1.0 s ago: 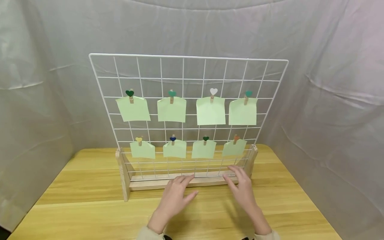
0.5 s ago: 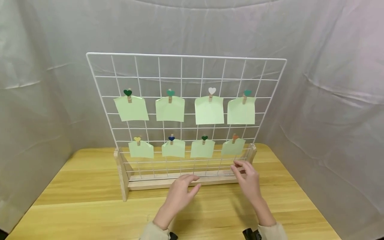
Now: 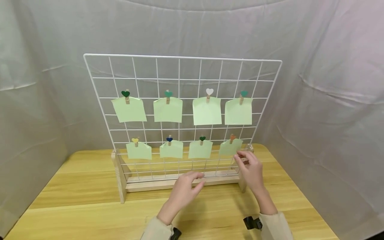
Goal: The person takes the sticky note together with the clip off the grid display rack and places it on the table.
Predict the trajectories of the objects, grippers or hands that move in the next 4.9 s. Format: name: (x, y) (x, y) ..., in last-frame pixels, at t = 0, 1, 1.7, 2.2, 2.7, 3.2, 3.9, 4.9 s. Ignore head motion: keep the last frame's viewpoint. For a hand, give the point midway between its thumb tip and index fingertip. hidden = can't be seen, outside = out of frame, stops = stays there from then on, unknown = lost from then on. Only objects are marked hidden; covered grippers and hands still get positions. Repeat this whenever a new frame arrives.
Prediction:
orange heart wooden clip: (232, 139) (232, 139) (232, 139) (232, 139) (232, 139) (232, 139) (233, 140) (240, 137)
left hand: (206, 178) (217, 163) (225, 154) (227, 153) (229, 152) (228, 152) (225, 151) (225, 155)
right hand: (237, 155) (237, 140) (232, 135) (232, 135) (232, 135) (232, 137) (233, 137) (241, 134)

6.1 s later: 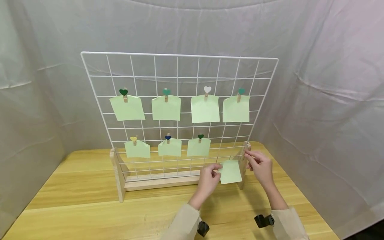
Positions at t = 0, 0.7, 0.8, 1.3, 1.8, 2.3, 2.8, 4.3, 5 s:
light green sticky note: (230, 171) (230, 181) (231, 183) (234, 189) (237, 195) (241, 199) (245, 199) (251, 200) (245, 202)
orange heart wooden clip: (245, 155) (244, 169) (243, 171) (246, 178) (252, 184) (255, 189) (256, 193) stops
left hand: (221, 171) (222, 180) (223, 182) (225, 188) (228, 194) (231, 197) (236, 196) stops
right hand: (246, 154) (246, 167) (246, 170) (249, 175) (254, 179) (259, 186) (259, 189) (258, 192) (258, 185)

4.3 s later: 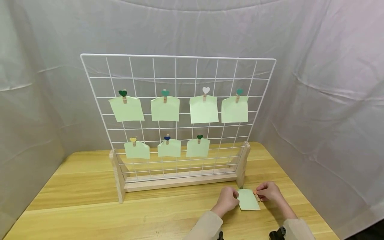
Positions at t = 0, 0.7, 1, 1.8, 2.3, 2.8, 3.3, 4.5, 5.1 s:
light green sticky note: (248, 199) (239, 203) stops
left hand: (238, 199) (236, 196) (235, 194) (225, 181) (219, 174) (214, 170) (208, 165) (193, 151) (193, 152)
right hand: (258, 192) (257, 185) (253, 183) (239, 174) (230, 168) (222, 161) (215, 154) (204, 136) (201, 134)

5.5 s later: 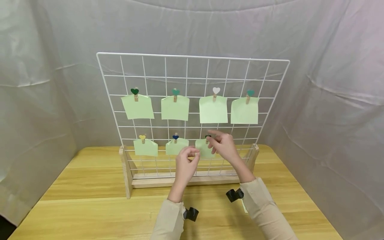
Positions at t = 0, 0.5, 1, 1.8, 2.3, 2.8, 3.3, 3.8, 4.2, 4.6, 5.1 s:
light green sticky note: (205, 149) (205, 149) (205, 150) (205, 150) (207, 151) (207, 152) (208, 156) (209, 160) (207, 163) (207, 169) (209, 174)
dark green heart wooden clip: (208, 138) (208, 139) (208, 138) (208, 139) (211, 137) (214, 137) (217, 140) (222, 148) (222, 154) (223, 163) (224, 170)
left hand: (201, 152) (201, 152) (200, 154) (200, 154) (200, 154) (200, 157) (201, 161) (201, 165) (200, 169) (200, 175) (202, 180)
right hand: (208, 135) (208, 135) (208, 135) (209, 137) (211, 135) (215, 135) (219, 138) (223, 147) (223, 153) (224, 161) (226, 168)

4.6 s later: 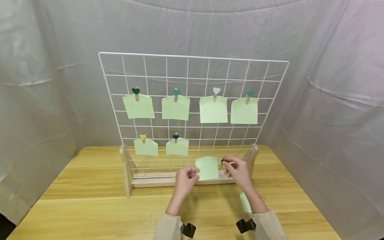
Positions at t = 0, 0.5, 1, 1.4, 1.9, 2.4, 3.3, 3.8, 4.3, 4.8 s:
light green sticky note: (207, 169) (209, 174) (210, 179) (213, 182) (215, 187) (218, 193) (224, 204) stops
dark green heart wooden clip: (223, 163) (224, 169) (226, 176) (230, 181) (232, 186) (234, 194) (235, 201) stops
left hand: (200, 174) (202, 179) (203, 184) (205, 187) (208, 191) (211, 197) (217, 207) (218, 206) (215, 202) (210, 194)
right hand: (224, 161) (226, 167) (228, 174) (231, 179) (234, 184) (236, 189) (237, 196) (237, 198) (236, 195) (230, 188)

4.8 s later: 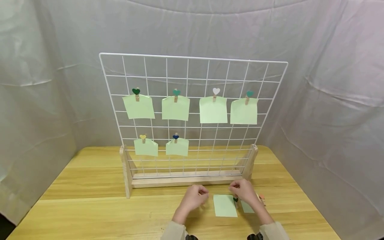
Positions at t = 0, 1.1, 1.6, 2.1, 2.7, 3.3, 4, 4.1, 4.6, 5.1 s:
left hand: (210, 194) (199, 183) (194, 179) (192, 176) (187, 169) (182, 164) (173, 154) (171, 152) (167, 147) (169, 147)
right hand: (230, 188) (216, 175) (210, 171) (204, 166) (196, 158) (190, 154) (183, 141) (182, 140) (177, 135) (176, 133)

